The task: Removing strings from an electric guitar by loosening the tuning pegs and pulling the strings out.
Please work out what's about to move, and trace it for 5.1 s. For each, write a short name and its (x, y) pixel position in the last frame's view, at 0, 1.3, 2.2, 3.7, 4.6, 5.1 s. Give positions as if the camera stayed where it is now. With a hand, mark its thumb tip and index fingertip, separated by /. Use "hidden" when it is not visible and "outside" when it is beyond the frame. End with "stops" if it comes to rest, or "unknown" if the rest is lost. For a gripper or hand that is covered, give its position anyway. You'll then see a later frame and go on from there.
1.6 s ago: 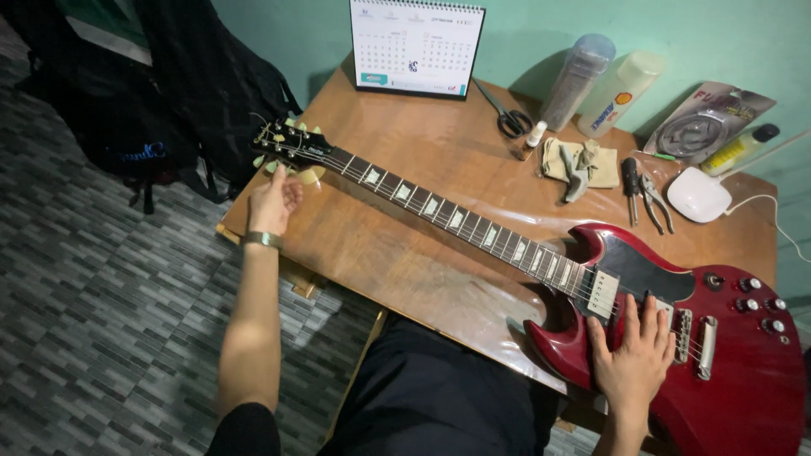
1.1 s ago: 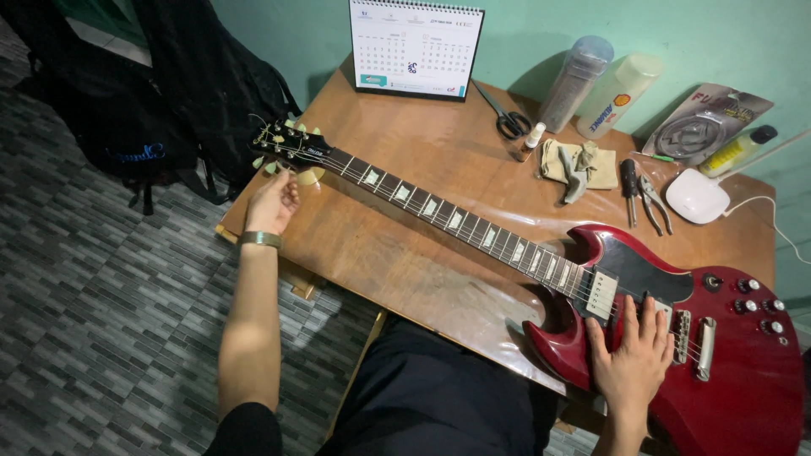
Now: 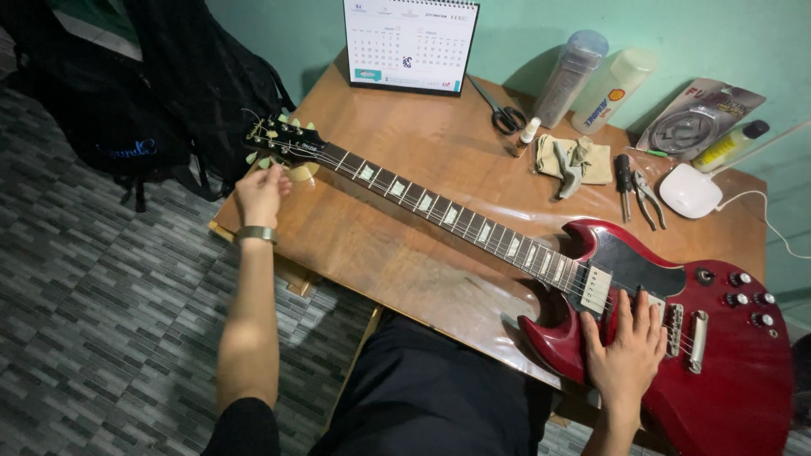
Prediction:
left hand: (280, 170)/(286, 173) (284, 179)/(279, 172) (290, 147)/(288, 145) (277, 177)/(278, 174) (287, 175)/(281, 171) (278, 168)/(284, 170)

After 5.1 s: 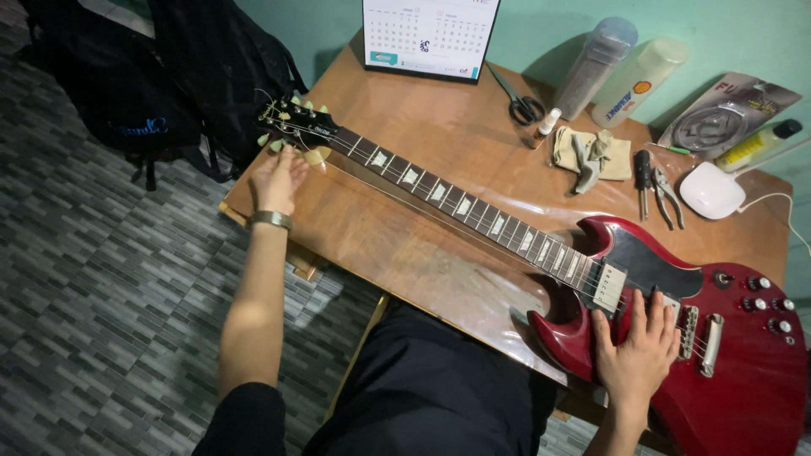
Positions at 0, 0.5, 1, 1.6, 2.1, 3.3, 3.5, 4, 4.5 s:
metal guitar string: (475, 237) (475, 237) (475, 237) (473, 237) (474, 234) (479, 230) (496, 248) (485, 248) (499, 252)
left hand: (289, 150)/(295, 152) (291, 154)/(291, 153) (292, 153)/(282, 134) (287, 142)/(293, 148) (310, 130)/(308, 128) (455, 287)/(453, 287) (478, 315)/(479, 311) (496, 334)/(496, 335) (477, 385)/(475, 387)
right hand: (598, 315)/(640, 291) (598, 317)/(637, 294) (597, 316)/(638, 292) (611, 318)/(622, 313) (592, 293)/(601, 296) outside (500, 378)/(517, 367) (493, 336)/(487, 344) (488, 388)/(492, 374)

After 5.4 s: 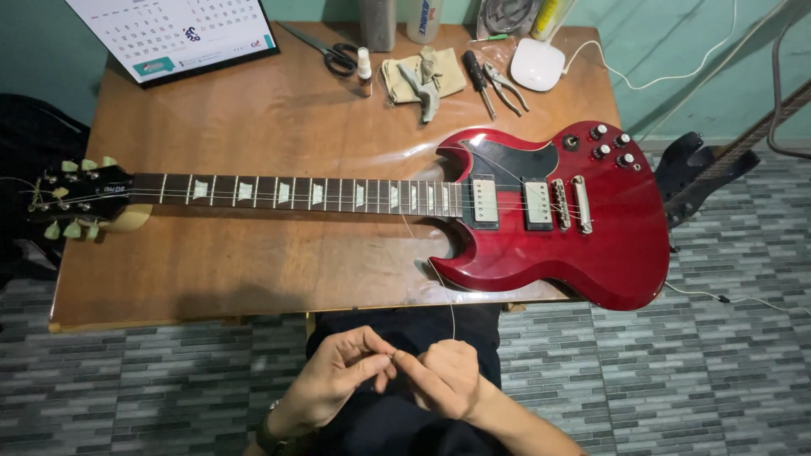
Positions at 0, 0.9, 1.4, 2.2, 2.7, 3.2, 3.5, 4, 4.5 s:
metal guitar string: (411, 232) (405, 227) (404, 233) (389, 251) (380, 257) (375, 263) (375, 263) (377, 264) (375, 257)
left hand: (390, 359)/(391, 360) (396, 361)/(393, 363) (395, 355)/(392, 358) (403, 325)/(404, 320) (403, 330)/(400, 335) (408, 342)/(406, 339) (410, 336)/(396, 343) (408, 335)/(402, 336) (412, 331)/(407, 332)
right hand: (409, 373)/(399, 351) (408, 357)/(401, 355) (409, 354)/(403, 349) (429, 321)/(424, 314) (428, 326)/(417, 316) (435, 334)/(431, 325) (437, 336)/(433, 327) (440, 336)/(441, 319) (438, 324)/(445, 318)

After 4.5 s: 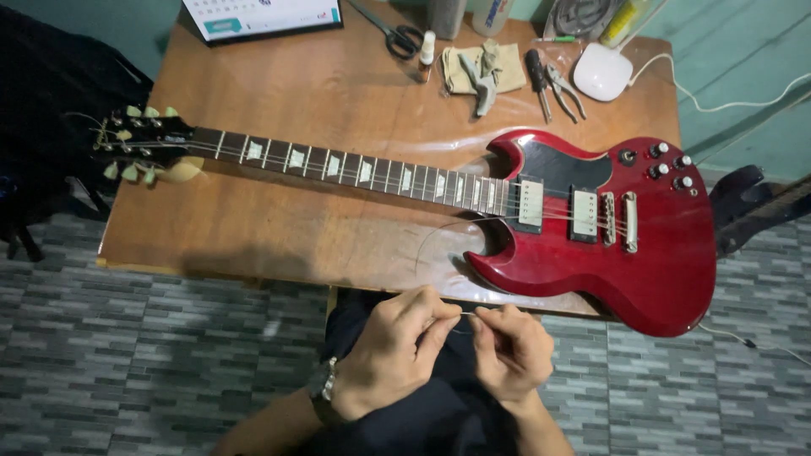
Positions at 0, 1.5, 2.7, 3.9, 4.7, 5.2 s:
metal guitar string: (423, 243) (444, 231) (406, 221) (385, 230) stops
left hand: (452, 321)/(447, 321) (366, 275)/(359, 245) (210, 199)/(211, 194) (132, 170)/(145, 178) (126, 170)/(135, 178) (128, 170)/(134, 183)
right hand: (474, 320)/(482, 314) (344, 276)/(343, 266) (545, 249)/(540, 235) (532, 220)/(535, 215) stops

